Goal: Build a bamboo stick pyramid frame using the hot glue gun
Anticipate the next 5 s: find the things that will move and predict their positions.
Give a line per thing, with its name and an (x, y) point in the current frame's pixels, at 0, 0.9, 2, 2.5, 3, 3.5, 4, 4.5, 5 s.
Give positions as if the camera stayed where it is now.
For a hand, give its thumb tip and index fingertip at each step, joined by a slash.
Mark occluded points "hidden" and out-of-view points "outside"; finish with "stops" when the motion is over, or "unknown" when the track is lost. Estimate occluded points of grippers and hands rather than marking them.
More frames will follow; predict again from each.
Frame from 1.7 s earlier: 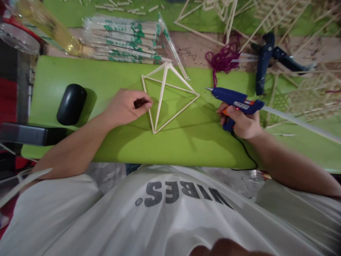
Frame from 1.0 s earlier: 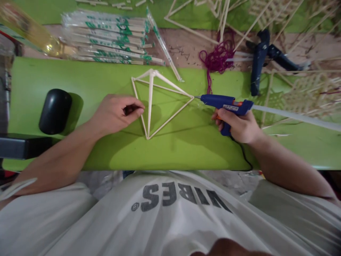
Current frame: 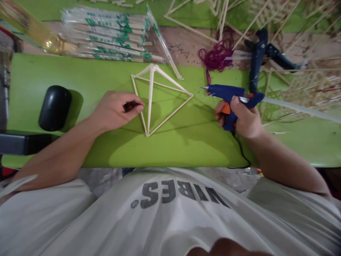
blue hot glue gun with orange trigger: (233, 97) (230, 96) (225, 101) stops
right hand: (232, 95)/(219, 111) (214, 104)/(217, 107) (209, 108)/(216, 116) (209, 109)/(216, 117) (208, 110)/(217, 118) (209, 108)/(217, 118) (208, 110)/(218, 118) (209, 110)/(218, 118) (210, 112)/(218, 117)

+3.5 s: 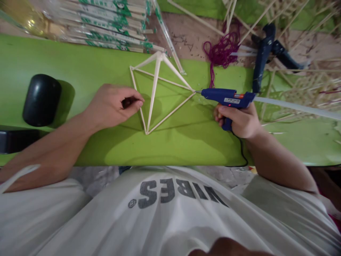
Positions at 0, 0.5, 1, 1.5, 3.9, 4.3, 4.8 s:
bamboo stick pyramid frame: (159, 89) (159, 89) (159, 89) (159, 89) (166, 84) (163, 85) (160, 84)
blue hot glue gun with orange trigger: (228, 100) (228, 100) (228, 100) (228, 100) (329, 59) (299, 58) (288, 58)
left hand: (140, 103)/(141, 101) (140, 103)/(142, 102) (140, 104)/(142, 102) (141, 104)/(142, 103) (139, 73)/(137, 67) (139, 75)/(136, 74) (127, 81)/(128, 78)
right hand: (212, 106)/(219, 117) (211, 108)/(221, 117) (211, 109)/(221, 117) (213, 110)/(220, 115) outside/(274, 72) (318, 50)/(269, 62) (293, 63)/(261, 65)

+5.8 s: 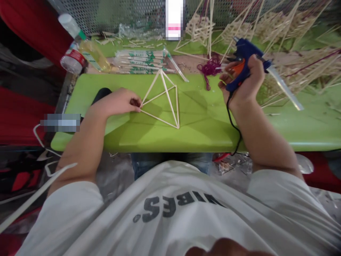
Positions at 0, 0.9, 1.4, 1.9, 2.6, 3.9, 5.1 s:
bamboo stick pyramid frame: (164, 98) (185, 90) (186, 89) (186, 86) (185, 88) stops
blue hot glue gun with orange trigger: (248, 57) (300, 40) (256, 81) (215, 110) (191, 123) stops
left hand: (141, 111)/(140, 110) (169, 119)/(164, 119) (164, 122)/(167, 117) (159, 116)/(165, 114) (159, 114)/(160, 113) (158, 114)/(159, 113) (166, 111)/(163, 110)
right hand: (250, 56)/(233, 65) (301, 37)/(266, 52) (231, 103)/(223, 106) (202, 122)/(204, 123) (186, 131)/(192, 127) (187, 132)/(195, 128) (182, 128)/(195, 128)

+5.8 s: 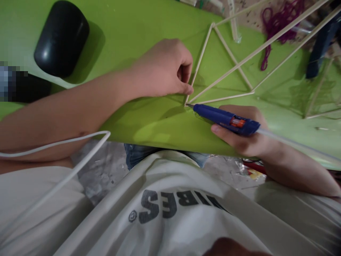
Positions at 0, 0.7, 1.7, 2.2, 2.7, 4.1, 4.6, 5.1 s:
bamboo stick pyramid frame: (240, 57) (240, 57) (242, 55) (242, 55) (243, 55) (246, 51) (247, 51) (250, 48)
left hand: (193, 94)/(184, 89) (193, 92)/(184, 88) (191, 94)/(184, 88) (191, 94)/(184, 88) (189, 93)/(184, 87) (177, 105)/(184, 103) stops

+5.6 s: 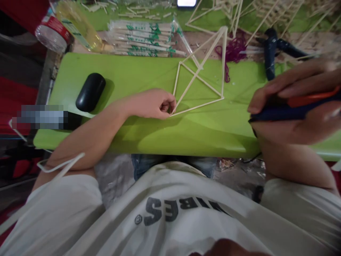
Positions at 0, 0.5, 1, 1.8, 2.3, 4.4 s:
bamboo stick pyramid frame: (199, 77) (198, 78) (198, 77) (196, 79) (192, 81) (190, 84)
blue hot glue gun with orange trigger: (320, 100) (339, 39) (252, 61) (248, 66) (242, 70) (268, 107)
left hand: (167, 118)/(169, 116) (166, 111)/(170, 105) (175, 101)/(175, 97) (175, 110)/(173, 101) (172, 117)/(172, 97) (158, 114)/(166, 106)
right hand: outside/(273, 98) (309, 45)/(269, 64) (235, 64)/(231, 71) (227, 66)/(228, 80) (224, 68)/(224, 82) unknown

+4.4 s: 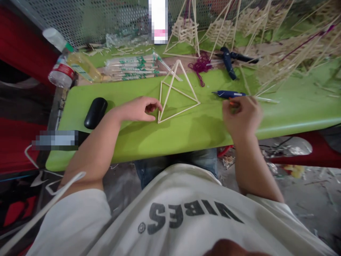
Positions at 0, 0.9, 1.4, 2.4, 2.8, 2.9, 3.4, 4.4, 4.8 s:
bamboo stick pyramid frame: (175, 92) (176, 92) (177, 92) (174, 92) (169, 96) (169, 97) (168, 96) (162, 103) (164, 99)
left hand: (155, 120)/(160, 113) (157, 118)/(161, 113) (163, 105)/(159, 107) (156, 104)/(156, 99) (154, 102)/(152, 99) (155, 102)/(152, 98) (154, 100)/(152, 98) (154, 98)/(152, 97) (154, 99)/(152, 95)

